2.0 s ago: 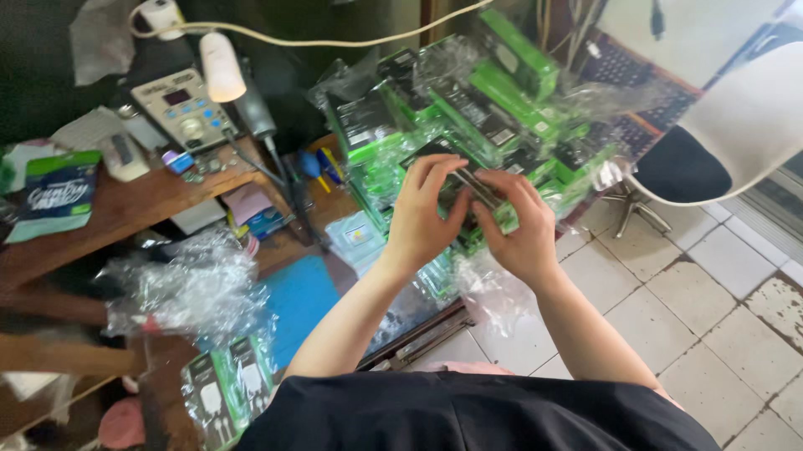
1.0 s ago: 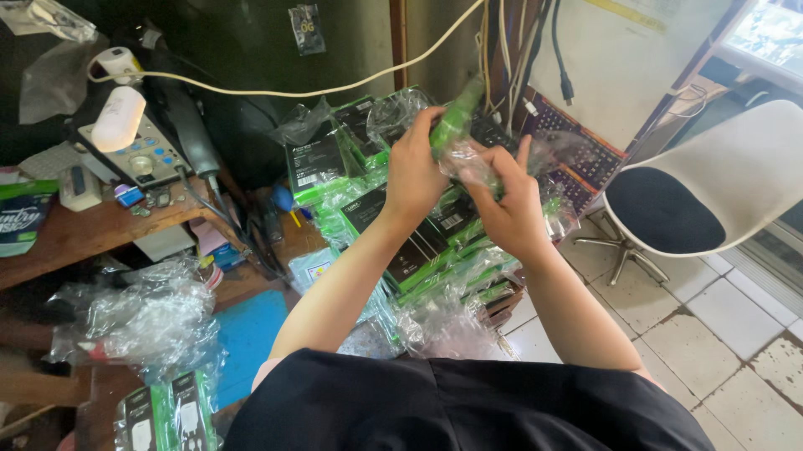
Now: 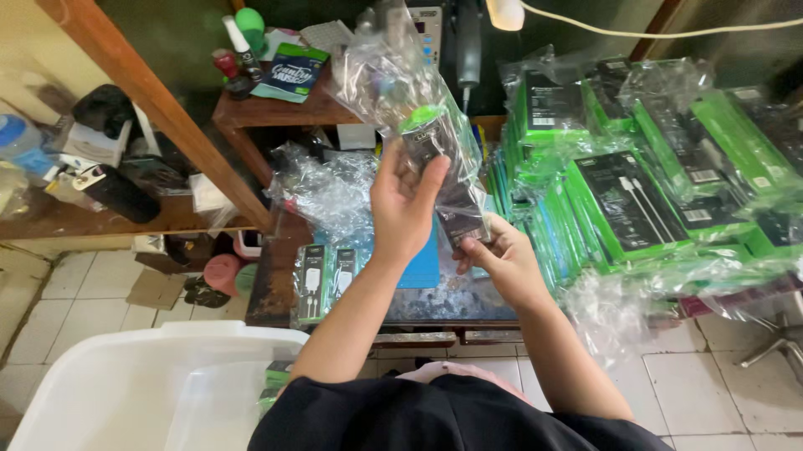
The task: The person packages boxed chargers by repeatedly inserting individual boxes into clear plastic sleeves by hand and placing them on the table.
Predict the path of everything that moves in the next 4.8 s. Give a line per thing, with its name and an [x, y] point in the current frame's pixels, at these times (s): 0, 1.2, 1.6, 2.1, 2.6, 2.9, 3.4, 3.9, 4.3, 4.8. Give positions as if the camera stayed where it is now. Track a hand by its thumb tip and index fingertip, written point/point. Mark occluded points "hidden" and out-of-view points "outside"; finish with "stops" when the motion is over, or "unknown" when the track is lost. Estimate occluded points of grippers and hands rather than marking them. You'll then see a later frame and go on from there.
green and black charger box: [445, 177] [433, 230] [440, 224] [430, 224] [492, 182] [432, 240] [400, 220] [371, 193] [377, 197] [403, 208]
wrinkled clear plastic wrapper: [412, 125] [424, 249] [421, 257] [415, 253] [403, 251] [382, 237] [349, 202] [333, 194] [333, 181] hidden
heap of crumpled clear plastic: [326, 190] [326, 190] [326, 190] [326, 190] [326, 190] [326, 190] [326, 190] [325, 182] [314, 175] [332, 190]
left hand: [441, 164]/[426, 136] [421, 257]/[414, 242] [426, 250]/[422, 237] [421, 244]/[415, 229] [403, 266]/[401, 250] [383, 238]/[382, 236] [336, 188]/[335, 192] [315, 162]/[309, 165] [344, 163]/[332, 157] [385, 192]/[378, 187]
right hand: [465, 243]/[461, 228] [466, 209]/[467, 195] [440, 241]/[441, 230] [446, 221]/[447, 217] [507, 179]/[502, 177] [434, 227]/[430, 229] [399, 212]/[398, 219] [373, 183]/[369, 188] [382, 188]/[377, 193] [406, 194]/[398, 200]

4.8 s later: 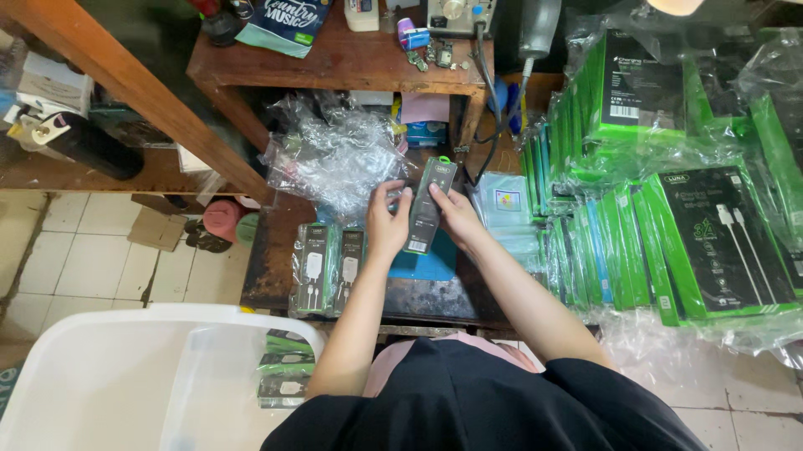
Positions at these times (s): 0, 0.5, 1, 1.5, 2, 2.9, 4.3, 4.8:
green and black charger box: [429, 207] [490, 250] [544, 281] [541, 275] [519, 265] [493, 285] [528, 207] [538, 197]
clear plastic sleeve: hidden hidden [519, 236] [524, 230] [480, 253] [485, 213] [473, 235] [488, 228]
left hand: [408, 193]/[400, 182] [482, 246]/[474, 232] [523, 252]/[525, 219] [519, 227]/[512, 209] [470, 222]/[448, 218] [469, 211]/[457, 172] [407, 229]/[415, 236] [460, 219]/[465, 224]
right hand: [433, 188]/[423, 192] [490, 228]/[481, 228] [550, 258]/[545, 255] [546, 256]/[547, 247] [516, 253]/[516, 236] [487, 284]/[484, 265] [520, 216]/[537, 207] [525, 203]/[549, 193]

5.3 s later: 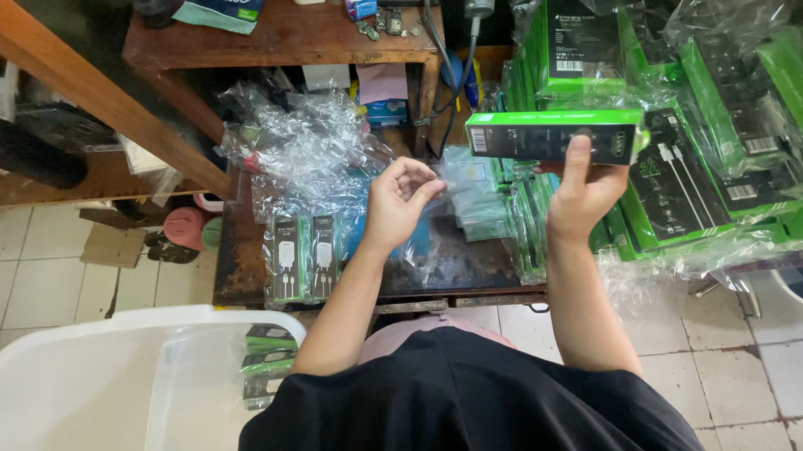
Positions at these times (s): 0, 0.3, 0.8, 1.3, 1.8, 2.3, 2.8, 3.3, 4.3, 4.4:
green and black charger box: [553, 138] [548, 174] [478, 218] [474, 217] [526, 155] [523, 147] [517, 158] [506, 163] [441, 223] [452, 212]
clear plastic sleeve: [427, 225] [442, 211] [438, 227] [433, 225] [422, 229] [422, 230] [415, 237] [409, 235] [438, 232] [439, 234]
left hand: [438, 183]/[431, 177] [439, 180]/[443, 177] [448, 189]/[448, 192] [436, 183]/[433, 182] [432, 188]/[430, 179] [444, 207]/[443, 188] [433, 200]/[434, 181] [445, 212]/[441, 190] [450, 221]/[434, 166] [445, 238]/[433, 182]
right hand: [577, 138]/[594, 123] [588, 145]/[579, 120] [490, 186]/[477, 179] [485, 188]/[474, 178] [563, 154]/[555, 147] [574, 148]/[561, 139] [566, 148]/[549, 147] [544, 152]/[535, 144] [460, 203]/[464, 168] [469, 190]/[474, 157]

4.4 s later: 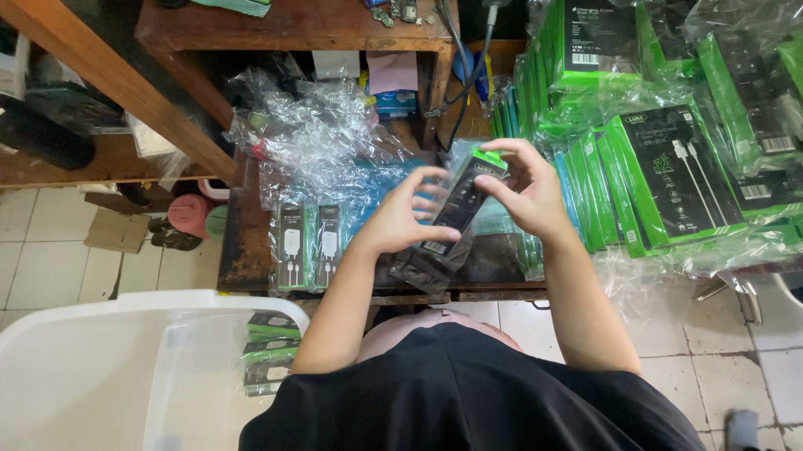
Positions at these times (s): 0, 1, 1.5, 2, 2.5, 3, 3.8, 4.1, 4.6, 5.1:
green and black charger box: [459, 205] [440, 234] [457, 213] [449, 219] [458, 234] [457, 235] [442, 240] [420, 248] [331, 256] [299, 237]
clear plastic sleeve: [445, 228] [438, 235] [455, 212] [449, 210] [461, 224] [458, 223] [442, 241] [421, 249] [331, 257] [300, 238]
left hand: [451, 232]/[441, 175] [455, 215]/[452, 194] [482, 226]/[452, 180] [456, 228]/[449, 204] [454, 229]/[458, 218] [440, 205]/[453, 200] [437, 255]/[428, 230] [417, 254]/[405, 240] [340, 269]/[309, 251] [322, 274]/[303, 244]
right hand: [477, 185]/[484, 151] [463, 201]/[465, 195] [462, 181]/[467, 184] [484, 208]/[501, 187] [484, 213]/[502, 195] [462, 251]/[462, 237] [446, 252]/[447, 226] [422, 250]/[421, 238] [336, 242]/[345, 260] [304, 229]/[322, 245]

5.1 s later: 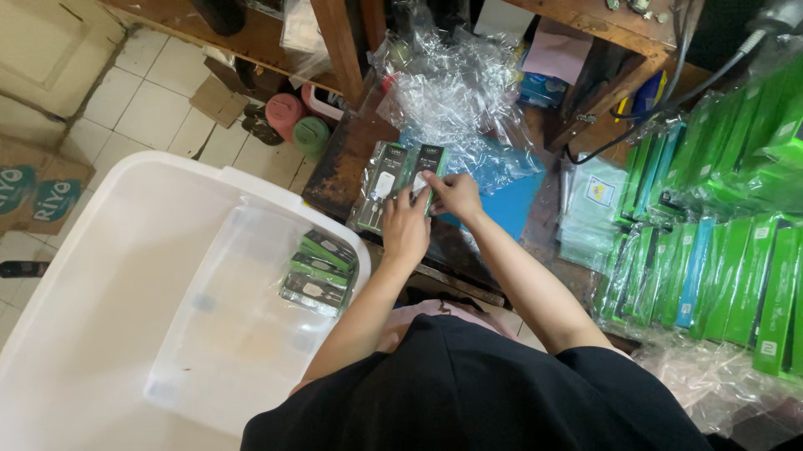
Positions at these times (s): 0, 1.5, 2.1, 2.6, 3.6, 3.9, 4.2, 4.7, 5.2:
green and black charger box: outside outside outside outside [723, 177] [591, 193] [601, 167] [603, 226] [575, 238]
wrinkled clear plastic wrapper: outside outside outside outside [720, 190] [584, 217] [593, 208] [577, 248] [524, 205]
left hand: [430, 224]/[426, 188] outside outside outside [740, 262]/[730, 218] [650, 187]/[637, 138] [595, 224]/[591, 205] [573, 267]/[572, 243] [531, 196]/[531, 199]
right hand: [426, 173]/[433, 195] outside outside outside [684, 274]/[721, 241] [579, 266]/[594, 241] [588, 246]/[611, 232] [614, 224]/[613, 216] [599, 220]/[590, 215]

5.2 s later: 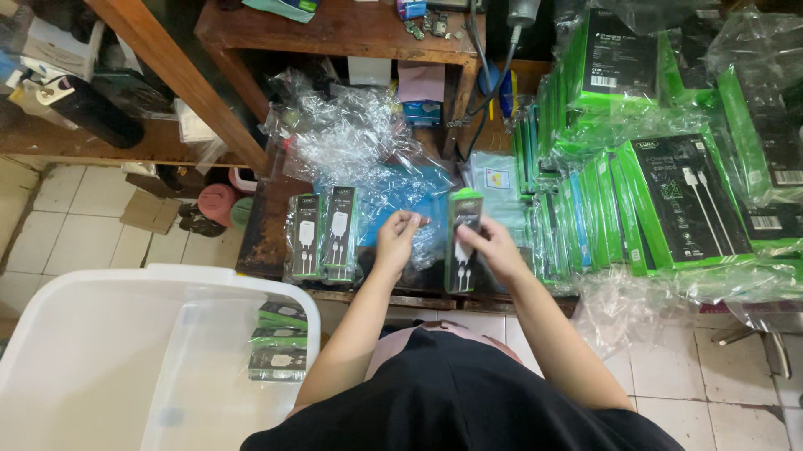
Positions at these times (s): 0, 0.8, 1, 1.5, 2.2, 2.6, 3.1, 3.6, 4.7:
green and black charger box: [463, 242] [422, 182] [415, 172] [405, 145] [431, 144] [445, 158] [511, 231] [522, 240] [497, 267]
wrinkled clear plastic wrapper: [420, 225] [376, 168] [367, 161] [358, 133] hidden hidden hidden hidden hidden
clear plastic sleeve: hidden hidden hidden hidden hidden hidden [487, 202] [492, 217] [479, 169]
heap of crumpled clear plastic: [341, 135] [341, 135] [334, 123] [322, 123] [332, 118] [346, 119] stops
left hand: [417, 217]/[420, 219] [406, 176]/[360, 169] [401, 173]/[362, 171] [374, 123]/[360, 129] [392, 133]/[367, 134] [430, 162]/[426, 156] [481, 233]/[487, 222] [488, 211]/[484, 195] [455, 151]/[458, 138]
right hand: [467, 222]/[463, 219] [418, 168]/[421, 164] [412, 160]/[413, 158] [400, 135]/[397, 127] [426, 140]/[430, 129] [441, 157]/[447, 143] [506, 215]/[507, 208] [518, 225]/[512, 216] [478, 264]/[476, 267]

